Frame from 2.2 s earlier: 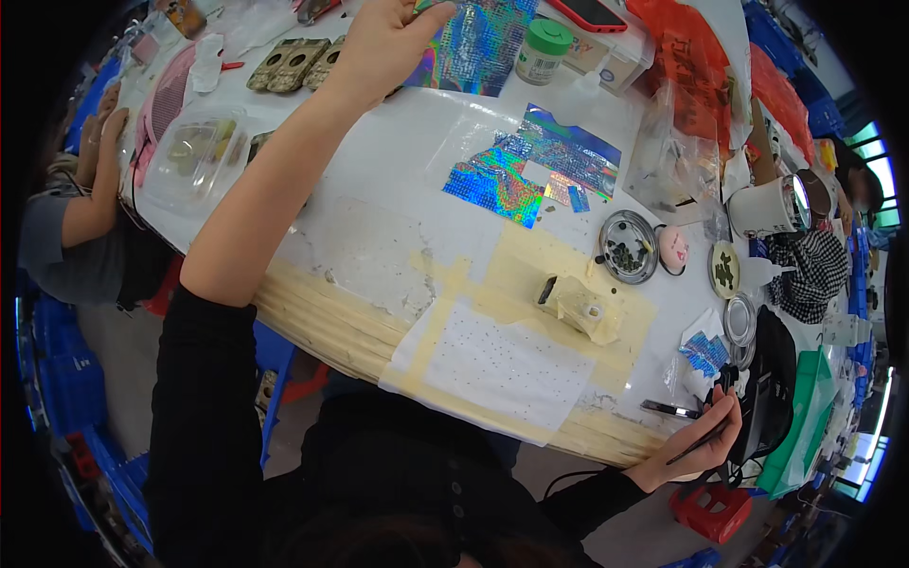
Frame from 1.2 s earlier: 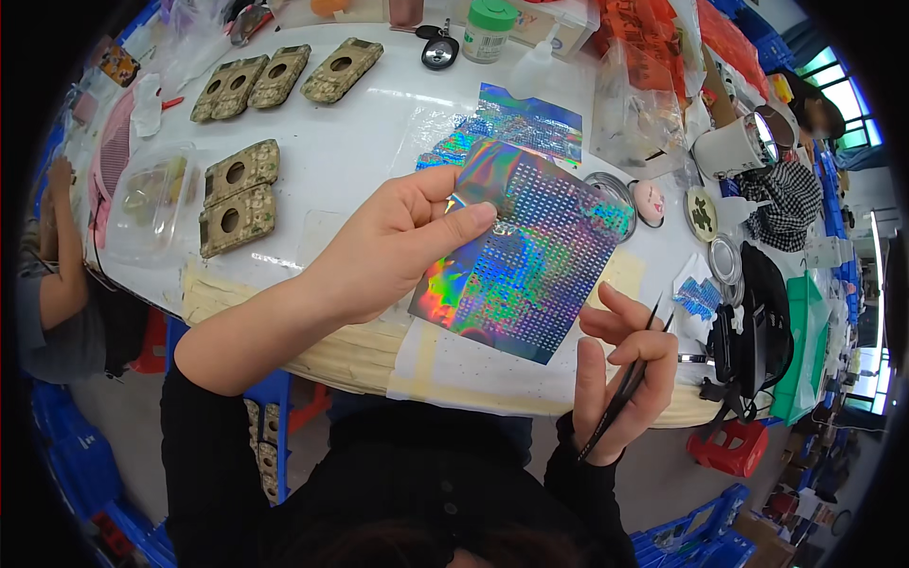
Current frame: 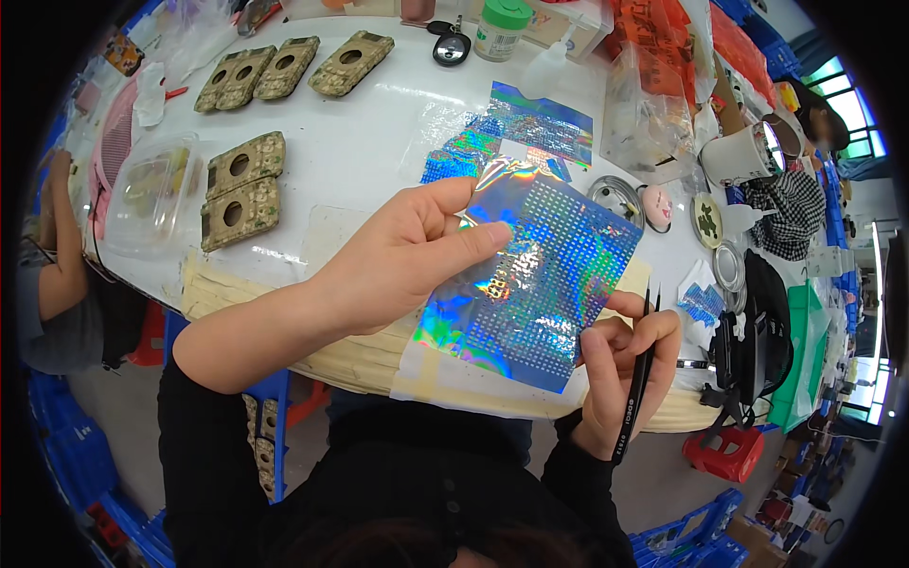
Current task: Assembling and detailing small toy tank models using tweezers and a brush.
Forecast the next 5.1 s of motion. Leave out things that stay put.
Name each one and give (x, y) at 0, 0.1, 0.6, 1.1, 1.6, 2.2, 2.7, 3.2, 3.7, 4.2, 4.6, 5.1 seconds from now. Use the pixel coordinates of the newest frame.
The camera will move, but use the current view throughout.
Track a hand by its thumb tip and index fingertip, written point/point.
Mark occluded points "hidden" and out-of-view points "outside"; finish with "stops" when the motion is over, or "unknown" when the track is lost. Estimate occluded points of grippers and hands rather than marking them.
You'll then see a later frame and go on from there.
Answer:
holographic sticker sheet: (528, 274) (528, 273) (534, 263) (548, 258) (527, 251) (539, 228) (537, 229) (526, 231) (522, 252) (511, 254) stops
black tweezers: (638, 379) (637, 379) (638, 378) (639, 383) (659, 387) (558, 398) (558, 399) (558, 398) (575, 405) (566, 405) stops
left hand: (507, 235)/(527, 214) (507, 235)/(529, 212) (509, 229)/(532, 195) (522, 260)/(536, 192) (515, 307)/(528, 218) (514, 305)/(530, 210) (515, 303)/(531, 203) (509, 305)/(525, 213) (516, 302)/(530, 219) (520, 304)/(529, 229) (512, 308)/(527, 228) (509, 315)/(529, 229)
right hand: (585, 336)/(633, 346) (586, 337)/(633, 345) (587, 333)/(635, 343) (592, 333)/(638, 349) (668, 450)/(660, 341) (481, 398)/(540, 358) (480, 390)/(535, 354) (481, 386)/(533, 354) (510, 476)/(547, 358) (487, 446)/(538, 363) stops

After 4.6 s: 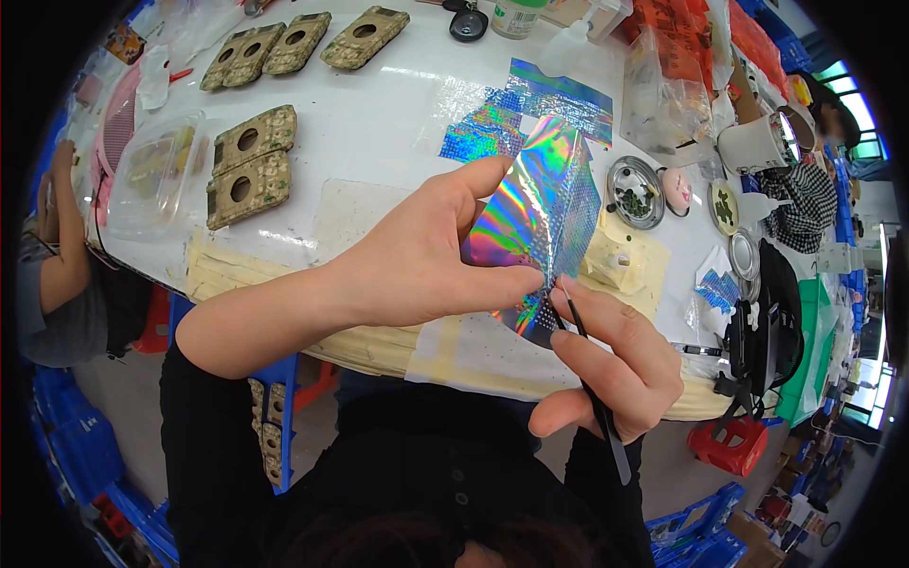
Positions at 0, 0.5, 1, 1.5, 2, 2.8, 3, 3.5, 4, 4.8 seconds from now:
holographic sticker sheet: (540, 227) (540, 231) (542, 233) (538, 236) (543, 240) (539, 248) (539, 251) (557, 243) stops
black tweezers: (594, 388) (593, 390) (594, 396) (600, 394) (616, 386) (594, 399) (624, 381) (613, 392) (604, 401) (603, 405)
left hand: (540, 284)/(553, 202) (537, 292)/(555, 203) (536, 298)/(559, 207) (549, 295)/(558, 202) (544, 303)/(556, 205) (539, 306)/(562, 209) (535, 314)/(562, 215) stops
right hand: (510, 429)/(564, 341) (514, 431)/(564, 348) (513, 433)/(565, 355) (527, 453)/(570, 352) (571, 459)/(578, 344) (524, 462)/(565, 359) (597, 465)/(580, 350) (543, 419)/(591, 342) (540, 359)/(571, 331) (538, 365)/(567, 336)

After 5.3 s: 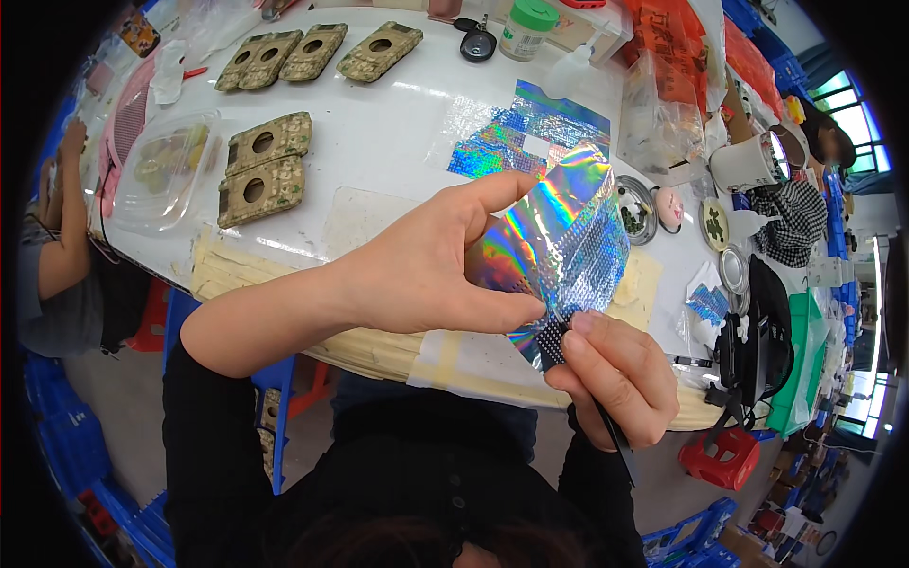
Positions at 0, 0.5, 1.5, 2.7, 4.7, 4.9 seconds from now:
holographic sticker sheet: (555, 253) (555, 251) (551, 256) (549, 272) hidden (543, 267)
black tweezers: (599, 403) (599, 403) (611, 399) (636, 367) (625, 374) (625, 373)
left hand: (538, 318)/(561, 208) (533, 319)/(559, 205) (535, 322)/(555, 203) (530, 334)/(560, 230) unknown
right hand: (540, 366)/(567, 337) (541, 367)/(565, 337) (544, 371)/(569, 334) (575, 366)/(589, 326) (561, 375)/(580, 323) (565, 370)/(580, 323)

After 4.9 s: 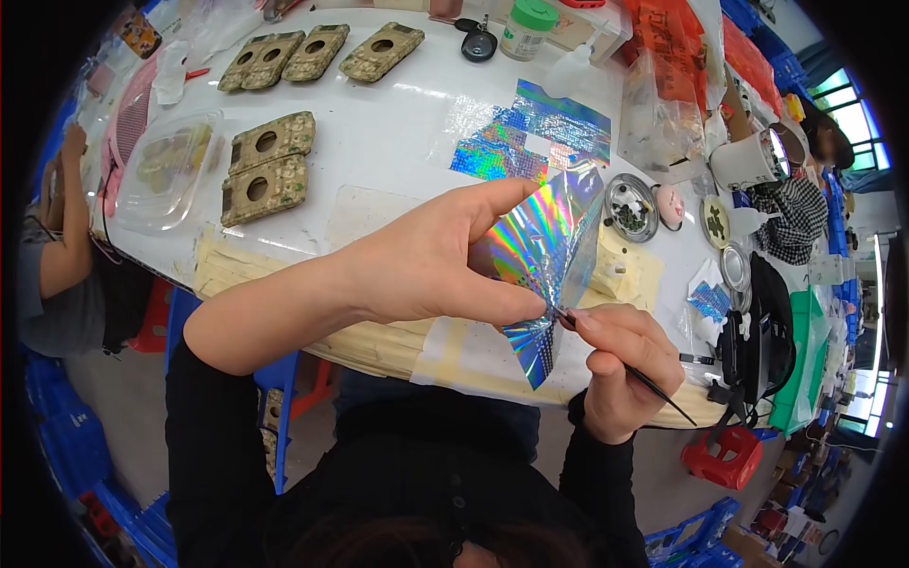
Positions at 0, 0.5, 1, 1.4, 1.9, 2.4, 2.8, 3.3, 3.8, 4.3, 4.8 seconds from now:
holographic sticker sheet: (545, 263) (547, 249) (549, 217) (535, 188) (522, 185) (521, 182) (538, 170) (554, 203) (549, 198) (541, 196) (562, 203)
black tweezers: (628, 368) (642, 357) (640, 363) (629, 382) (588, 401) (580, 405) (624, 402) (605, 361) (596, 357) (594, 356) (626, 367)
left hand: (543, 312)/(562, 214) (546, 305)/(561, 219) (545, 293)/(545, 183) (535, 257)/(540, 145) (512, 214)/(511, 133) (548, 218)/(531, 122) (532, 240)/(540, 166) (538, 265)/(550, 188) (538, 275)/(548, 181) (534, 272)/(541, 177) (537, 269)/(549, 186)
right hand: (568, 365)/(583, 318) (604, 344)/(604, 306) (595, 357)/(607, 309) (572, 364)/(595, 334) (564, 367)/(572, 357) (575, 371)/(572, 358) (589, 363)/(607, 346) (552, 318)/(577, 294) (552, 311)/(572, 290) (553, 306)/(569, 288) (569, 320)/(590, 301)

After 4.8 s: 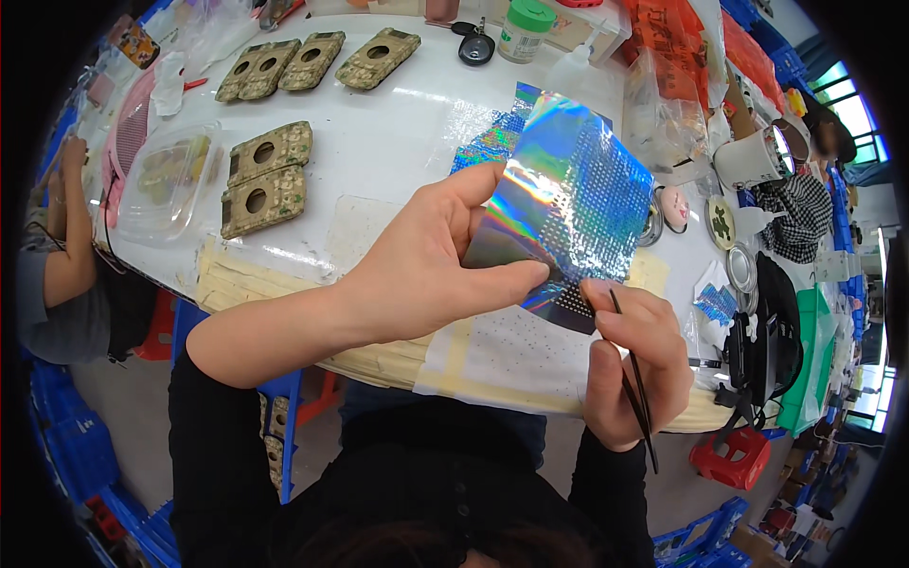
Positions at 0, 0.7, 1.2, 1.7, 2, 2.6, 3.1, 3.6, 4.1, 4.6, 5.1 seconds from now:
black tweezers: (631, 378) (592, 373) (592, 369) (594, 368) (593, 368) (595, 367) (596, 367) (618, 365) (614, 386) (617, 387) (666, 331)
left hand: (539, 279)/(551, 192) (531, 276)/(535, 204) (526, 268)/(526, 202) (528, 267)/(530, 203) (527, 269)/(530, 204) (530, 265)/(535, 200) (529, 266)/(535, 200) (531, 271)/(535, 202) (529, 271)/(536, 200) (531, 274)/(536, 199) (529, 257)/(534, 184)
right hand: (573, 329)/(593, 311) (554, 318)/(564, 304) (553, 311)/(563, 296) (556, 309)/(570, 295) (555, 307)/(569, 292) (552, 312)/(567, 293) (551, 314)/(568, 295) (569, 323)/(590, 296) (547, 336)/(578, 301) (552, 335)/(579, 300) (649, 325)/(626, 290)

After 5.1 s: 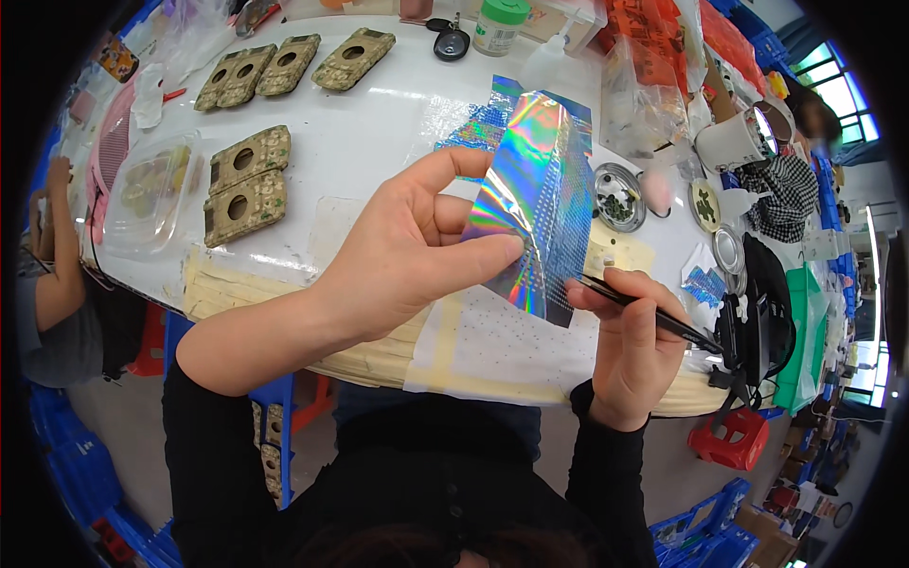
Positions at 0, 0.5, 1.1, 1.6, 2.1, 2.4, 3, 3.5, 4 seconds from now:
holographic sticker sheet: (535, 206) (523, 191) (518, 186) (509, 171) (530, 192) (524, 194) (521, 191) (526, 186) (525, 204)
black tweezers: (652, 314) (594, 399) (586, 402) (625, 399) (581, 347) (581, 347) (580, 347) (577, 348) (600, 351)
left hand: (508, 248)/(511, 175) (493, 207)/(490, 138) (487, 193)/(490, 139) (492, 200)/(492, 148) (499, 246)/(496, 181) stops
right hand: (634, 309)/(609, 275) (563, 363)/(573, 347) (563, 365)/(569, 360) (573, 360)/(604, 351) (518, 307)/(545, 288) (518, 308)/(544, 289) (518, 303)/(545, 287) (518, 300)/(546, 285) (524, 325)/(567, 273)

